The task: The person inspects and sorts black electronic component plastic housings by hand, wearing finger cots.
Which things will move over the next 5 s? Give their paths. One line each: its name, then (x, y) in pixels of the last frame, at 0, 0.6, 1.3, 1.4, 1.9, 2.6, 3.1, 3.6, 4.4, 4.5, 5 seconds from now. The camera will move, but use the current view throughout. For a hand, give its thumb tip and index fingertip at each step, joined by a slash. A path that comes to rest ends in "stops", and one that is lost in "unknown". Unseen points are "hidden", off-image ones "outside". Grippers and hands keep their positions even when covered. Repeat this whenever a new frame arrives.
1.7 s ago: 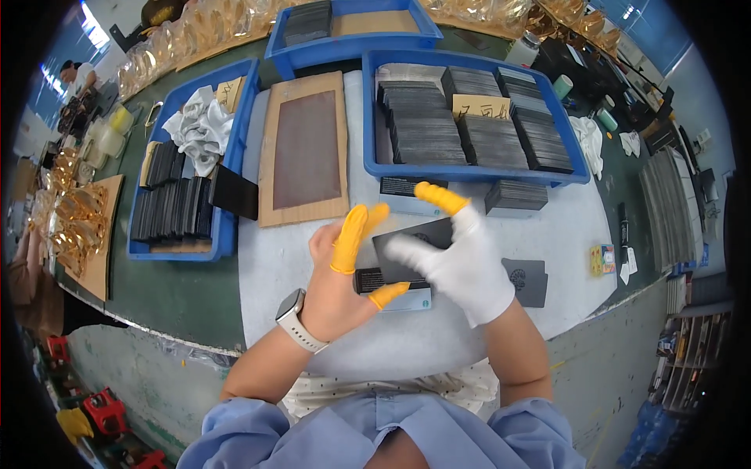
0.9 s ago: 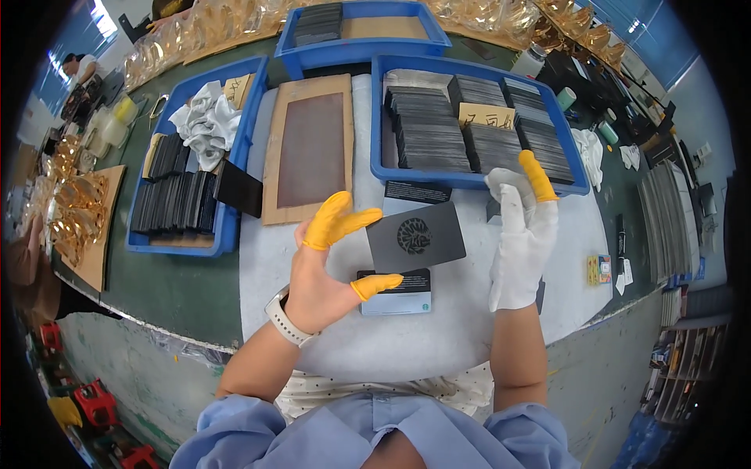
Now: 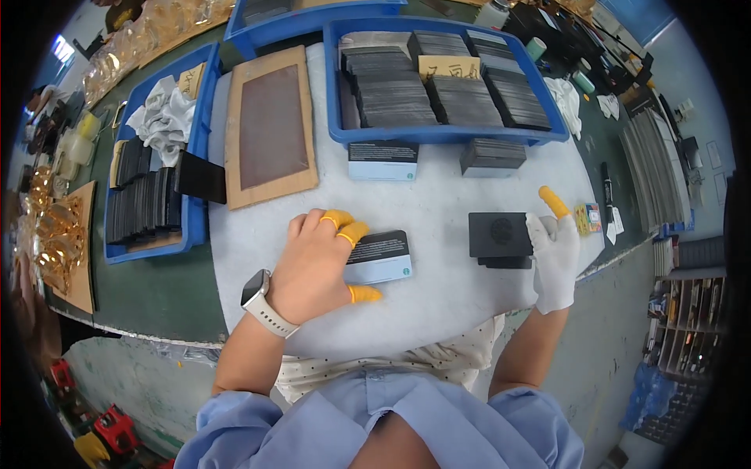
black card with round logo: (500, 233) (482, 243) (482, 243) (482, 243) hidden hidden hidden hidden hidden hidden hidden
black card with round logo: (377, 257) (418, 237) (414, 228) (411, 230) (501, 255) stops
black card with round logo: hidden hidden hidden hidden (373, 256) (373, 256) (382, 258) (367, 242) (361, 225) (363, 219) (352, 192)
left hand: (365, 289)/(356, 222) (384, 277)/(367, 219) (380, 271)/(360, 217) (382, 275)/(364, 219) (356, 280)/(346, 234) (365, 273)/(351, 224) (363, 275)/(353, 230) (367, 261)/(346, 207) (367, 249)/(322, 178) (366, 246)/(322, 175) (350, 233)/(295, 175)
right hand: (522, 211)/(536, 191) (486, 198)/(496, 172) (495, 194)/(485, 176) (465, 203)/(466, 183) (528, 234)/(541, 224) (497, 210)/(509, 193) (391, 167)/(394, 143) (361, 204)/(377, 160) (383, 182)/(391, 139) (378, 182)/(381, 141) (447, 138)/(455, 114)

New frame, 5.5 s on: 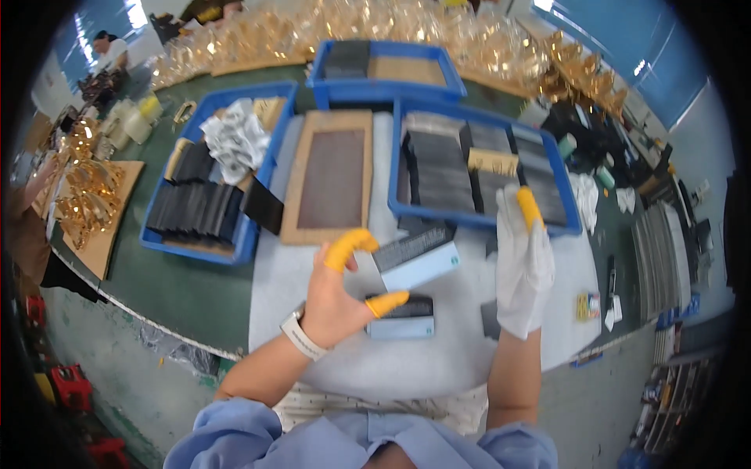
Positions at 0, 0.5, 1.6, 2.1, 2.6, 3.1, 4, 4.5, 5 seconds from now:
black card with round logo: (415, 258) (430, 277) (424, 269) (422, 277) (425, 284) (427, 267) (416, 280) (434, 310) (408, 270)
left hand: (392, 292)/(366, 234) (397, 309)/(383, 248) (402, 306)/(386, 238) (402, 312)/(390, 232) (404, 317)/(390, 233) (412, 315)/(384, 260) (411, 319)/(387, 251) (414, 348)/(407, 278) (411, 315)/(373, 249)
right hand: (531, 221)/(509, 191) (489, 221)/(493, 206) (391, 283)/(398, 257) (426, 253)/(442, 217) (443, 242)/(454, 215) (457, 239)/(473, 224) (403, 276)/(424, 227) (435, 251)/(441, 221) (429, 256)/(438, 218)

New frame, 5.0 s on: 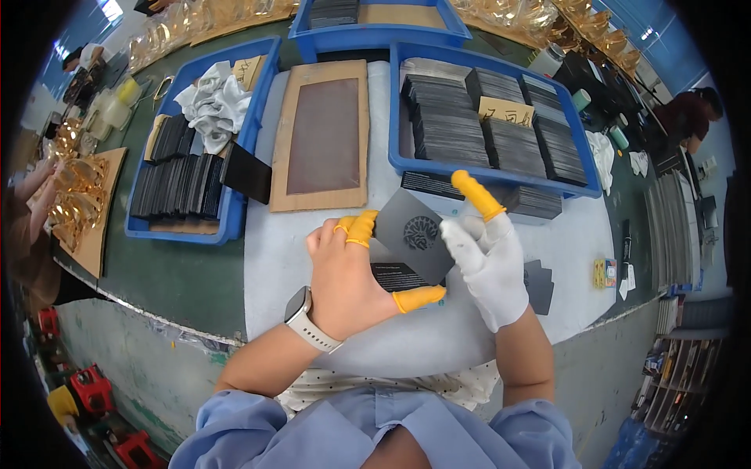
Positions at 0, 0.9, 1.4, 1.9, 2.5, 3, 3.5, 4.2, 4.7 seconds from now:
black card with round logo: (418, 236) (439, 259) (437, 253) (436, 251) (432, 238) (424, 231) (423, 228) (426, 233) (429, 233)
left hand: (421, 287)/(373, 210) (404, 299)/(394, 221) (403, 296)/(389, 218) (402, 296)/(387, 217) (401, 282)/(381, 212) (399, 267)/(374, 202) (398, 265)/(371, 199) (402, 273)/(376, 202) (401, 278)/(375, 203)
right hand: (442, 217)/(450, 170) (472, 199)/(467, 168) (485, 195)/(478, 172) (485, 195)/(480, 172) (450, 213)/(469, 171) (458, 214)/(477, 168) (492, 200)/(501, 170) (478, 210)/(486, 178) (482, 210)/(489, 181)

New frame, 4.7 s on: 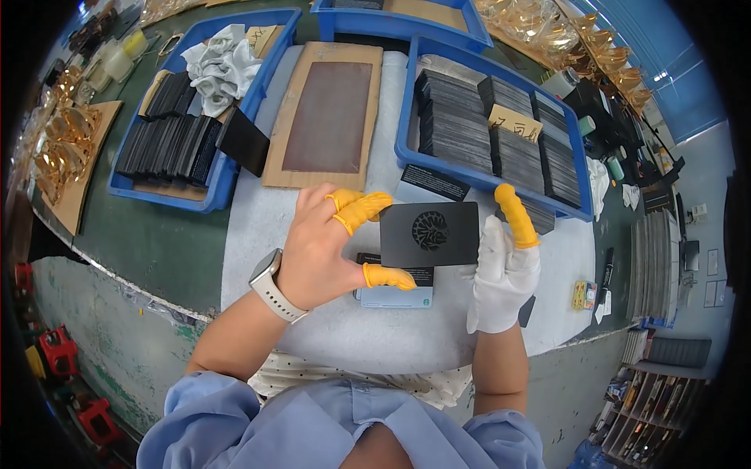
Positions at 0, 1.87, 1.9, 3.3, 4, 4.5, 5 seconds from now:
black card with round logo: (429, 233) (515, 287) (515, 291) (526, 303) stops
black card with round logo: (395, 288) (395, 288) (395, 288) (402, 240) (447, 249) (428, 264) (453, 256)
left hand: (392, 275)/(379, 195) (379, 301)/(386, 249) (380, 300)/(387, 250) (384, 266)/(378, 176) (418, 285)/(421, 224) (404, 297)/(409, 186) (402, 284)/(408, 221)
right hand: (482, 218)/(493, 190) (538, 276)/(554, 264) (537, 283)/(552, 270) (470, 219)/(489, 193) (387, 267)/(394, 239) (492, 216)/(506, 194) (486, 221)/(490, 194)

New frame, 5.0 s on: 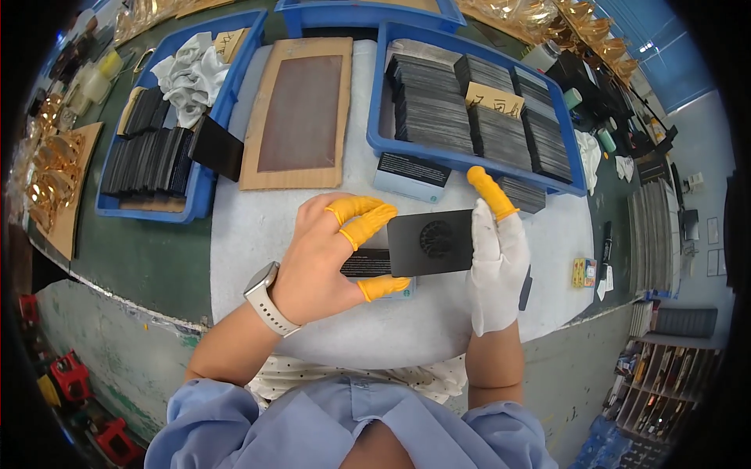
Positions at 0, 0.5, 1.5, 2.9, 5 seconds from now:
left hand: (386, 275)/(383, 210) (385, 274)/(387, 212) (385, 269)/(387, 206) (394, 268)/(378, 202) (385, 298)/(401, 248)
right hand: (467, 203)/(471, 174) (410, 219)/(434, 182) (478, 198)/(512, 172) (483, 218)/(520, 167) (576, 285)/(594, 269)

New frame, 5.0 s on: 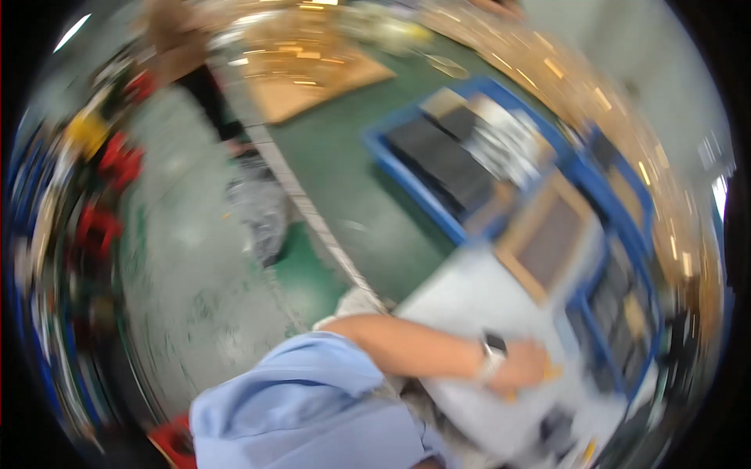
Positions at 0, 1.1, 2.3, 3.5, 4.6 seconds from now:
black card with round logo: hidden hidden (574, 420) (554, 421) (560, 431)
black card with round logo: (555, 427) (555, 427) (560, 438) (524, 442) (524, 442)
black card with round logo: hidden (574, 441) (560, 454) stops
left hand: (504, 389)/(537, 367) (525, 418)/(561, 404) (535, 436)/(568, 411) (527, 425)/(563, 402) (531, 433)/(563, 410)
right hand: (580, 460)/(595, 457) (576, 453)/(578, 454) stops

